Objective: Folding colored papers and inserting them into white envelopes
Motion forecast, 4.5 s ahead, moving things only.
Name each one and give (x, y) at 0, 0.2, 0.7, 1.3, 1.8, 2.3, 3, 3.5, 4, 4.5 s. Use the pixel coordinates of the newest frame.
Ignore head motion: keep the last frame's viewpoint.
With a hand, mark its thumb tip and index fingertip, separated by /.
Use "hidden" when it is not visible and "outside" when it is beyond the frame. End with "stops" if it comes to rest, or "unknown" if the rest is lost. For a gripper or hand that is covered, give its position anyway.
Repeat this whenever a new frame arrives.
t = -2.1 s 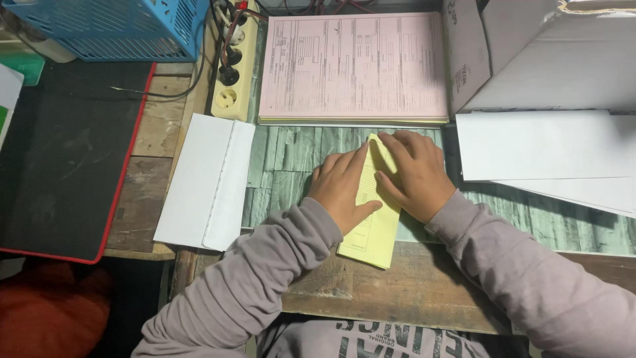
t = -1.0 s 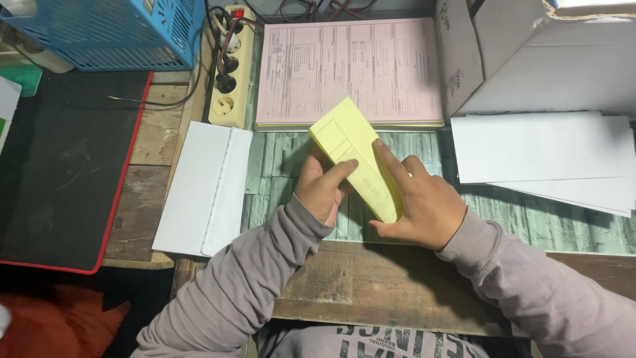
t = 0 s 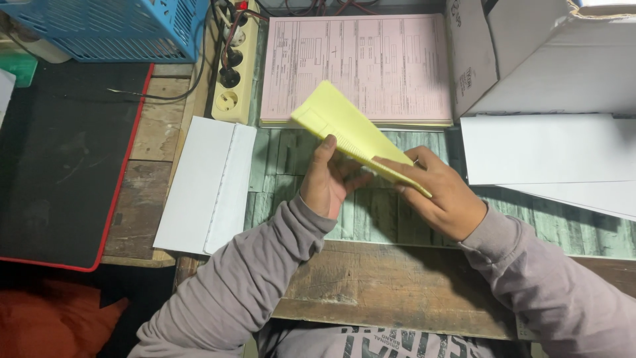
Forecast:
folded yellow paper: (358, 138) (378, 63) (357, 15) (299, 62) (369, 17) (376, 36) (389, 201) (396, 214) (405, 217) (357, 242)
white envelope: (545, 149) (545, 149) (545, 149) (545, 149) (545, 149) (545, 149) (555, 149) (562, 150) (529, 135) (436, 177)
left hand: (333, 130)/(336, 124) (336, 142)/(357, 136) (354, 156)/(347, 141) (349, 164)/(345, 132) (356, 168)/(337, 123) (357, 167)/(337, 121) (383, 179)/(382, 163) (388, 205)/(396, 179) (406, 204)/(412, 181) (407, 222)/(394, 213)
right hand: (402, 184)/(380, 160) (419, 131)/(403, 106) (394, 74)/(377, 19) (367, 92)/(360, 103) (410, 45)/(412, 47) (412, 79)/(413, 62) (411, 205)/(425, 151) (488, 187)/(493, 153) (538, 154)/(529, 142) (479, 128)/(490, 97)

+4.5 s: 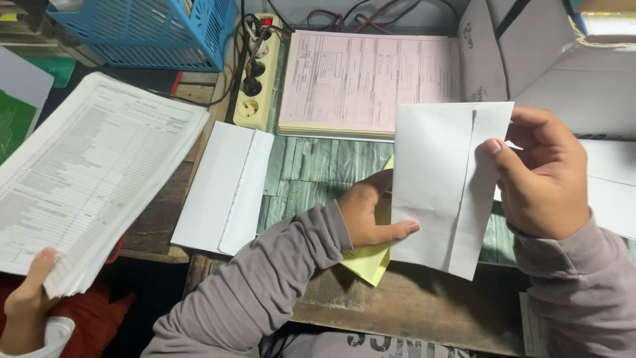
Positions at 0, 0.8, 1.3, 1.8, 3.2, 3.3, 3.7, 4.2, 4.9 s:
folded yellow paper: (379, 234) (379, 234) (379, 234) (379, 234) (379, 234) (379, 234) (394, 209) (423, 180) (423, 198)
white envelope: (447, 186) (410, 198) (403, 196) (401, 189) (400, 173) (393, 170) (367, 146) (360, 148) (367, 152)
left hand: (416, 229)/(404, 221) (391, 180)/(387, 152) (377, 197)/(370, 153) (387, 189)/(387, 160) (376, 181)/(359, 117) (372, 173)/(357, 112) (357, 155)/(333, 111) (353, 150)/(332, 111) (353, 158)/(347, 118)
right hand: (488, 143)/(499, 115) (417, 193)/(452, 126) (410, 196)/(444, 137) (421, 198)/(429, 142) (400, 181)/(399, 165) (403, 182)/(396, 165) (398, 204)/(378, 178) (419, 180)/(421, 156) (397, 201)/(414, 137)

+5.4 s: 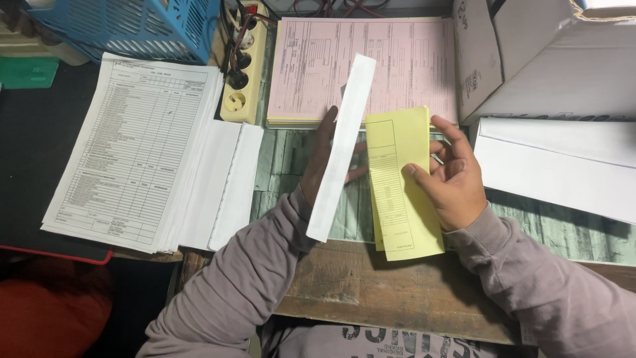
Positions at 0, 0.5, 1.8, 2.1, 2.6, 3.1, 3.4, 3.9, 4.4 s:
folded yellow paper: (403, 184) (396, 194) (435, 134) (428, 137) (406, 153) (411, 160) (413, 151) (412, 152) (421, 178)
white envelope: (342, 146) (351, 149) (348, 140) (347, 139) (348, 144) (354, 146) (363, 144) (369, 153) (396, 153)
left hand: (338, 157)/(338, 106) (357, 169)/(341, 108) (355, 161)/(304, 101) (356, 161)/(302, 100) (368, 165)/(309, 99) (370, 168)/(308, 99) (386, 171)/(310, 98) (351, 150)/(340, 122) (355, 159)/(346, 121)
right hand: (410, 168)/(438, 116) (392, 191)/(394, 144) (411, 170)/(451, 111) (409, 174)/(439, 118) (399, 180)/(408, 126) (403, 183)/(423, 112) (402, 180)/(406, 128) (425, 161)/(440, 114) (427, 158)/(443, 125)

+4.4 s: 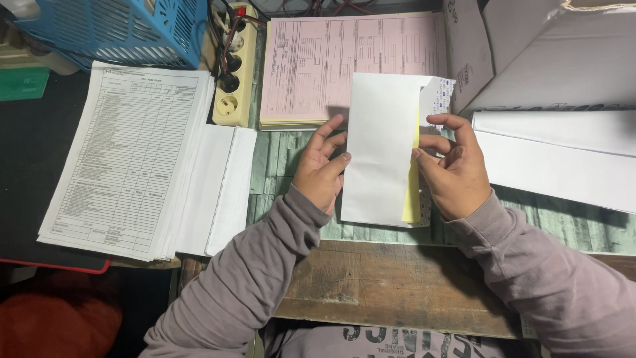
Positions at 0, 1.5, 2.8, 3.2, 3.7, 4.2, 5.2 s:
white envelope: (388, 149) (372, 154) (337, 164) (314, 183) (249, 208) (182, 222) (195, 212)
stack of white printed forms: (129, 157) (129, 157) (129, 157) (129, 157) (126, 152) (115, 153) (122, 163)
left hand: (347, 157)/(337, 119) (353, 153)/(336, 129) (328, 141)/(302, 119) (211, 193)/(186, 178) (177, 192)/(159, 171) (160, 187)/(150, 172) (371, 152)/(373, 135)
right hand: (420, 154)/(433, 120) (420, 146)/(421, 131) (380, 189)/(384, 152) (370, 202)/(371, 174) (297, 190)/(296, 181) (220, 210)/(236, 213) (380, 251)/(390, 247)

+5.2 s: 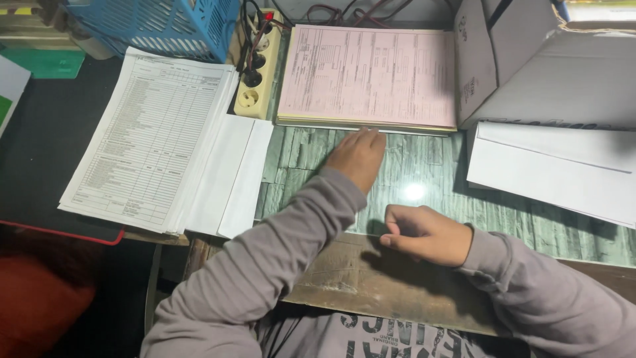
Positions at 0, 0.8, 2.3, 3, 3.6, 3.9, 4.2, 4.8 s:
pink paper form: (368, 76) (370, 87) (392, 142) (401, 198) (424, 170) (416, 185) (425, 176) (411, 161)
left hand: (380, 151)/(383, 135) (372, 137)/(376, 133) (299, 180)/(294, 142) (351, 147)/(349, 79) (345, 209)/(363, 185) (354, 200)/(373, 147) (350, 191)/(347, 135) (311, 151)/(319, 105)
right hand: (384, 240)/(394, 237) (402, 214)/(404, 214) (526, 152)/(540, 152) (461, 232)/(439, 195) (512, 176)/(507, 133) (495, 165)/(481, 128) (503, 152)/(518, 149) (484, 188)/(500, 148)

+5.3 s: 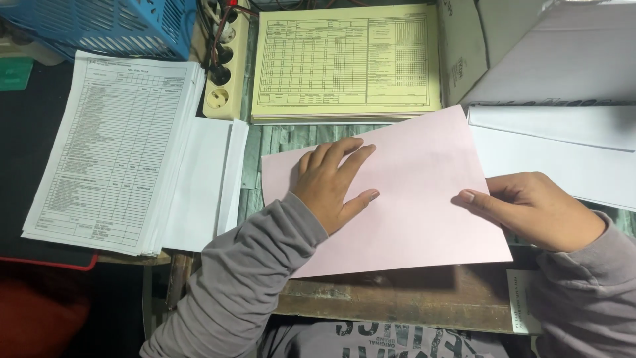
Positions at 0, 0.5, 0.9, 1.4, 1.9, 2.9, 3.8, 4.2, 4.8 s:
pink paper form: (383, 199) (373, 201) (364, 210) (348, 200) (355, 199) (354, 202) stops
left hand: (376, 191)/(370, 150) (393, 230)/(391, 167) (370, 231)/(379, 196) (365, 246)/(370, 182) (357, 205)/(366, 165) (385, 231)/(380, 168) stops
right hand: (457, 196)/(488, 231) (463, 188)/(465, 174) (414, 210)/(406, 189) (392, 227)/(386, 193) (404, 239)/(394, 206) (401, 242)/(389, 196) (398, 243)/(394, 179) stops

